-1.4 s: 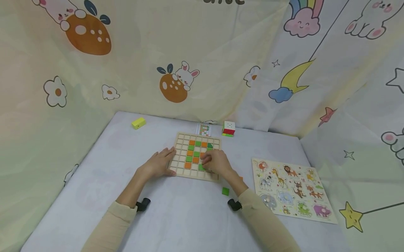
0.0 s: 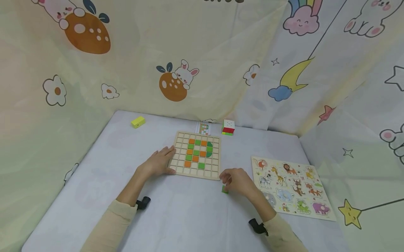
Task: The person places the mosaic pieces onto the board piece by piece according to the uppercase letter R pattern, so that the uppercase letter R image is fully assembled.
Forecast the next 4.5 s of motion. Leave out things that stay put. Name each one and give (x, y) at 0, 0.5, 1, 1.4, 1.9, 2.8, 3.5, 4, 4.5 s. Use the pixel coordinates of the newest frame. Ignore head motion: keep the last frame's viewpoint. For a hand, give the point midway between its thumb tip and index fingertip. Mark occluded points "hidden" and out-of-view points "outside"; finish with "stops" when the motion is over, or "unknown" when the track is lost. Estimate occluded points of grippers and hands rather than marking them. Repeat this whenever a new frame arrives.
green square mosaic tile: (225, 189) (225, 189) (219, 187) (210, 178) (196, 169) (187, 170) stops
right hand: (224, 186) (225, 191) (221, 186) (212, 175) (198, 165) (188, 167) (197, 164) (214, 163) (231, 170)

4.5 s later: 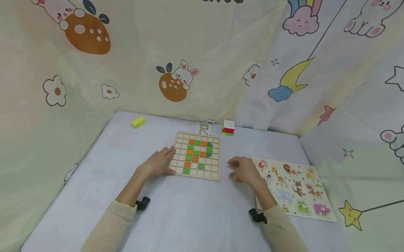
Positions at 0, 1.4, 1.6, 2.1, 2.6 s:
orange square mosaic tile: (239, 180) (222, 171) (217, 169) (210, 172) (207, 173)
right hand: (230, 171) (222, 168) (219, 167) (210, 168) (207, 170)

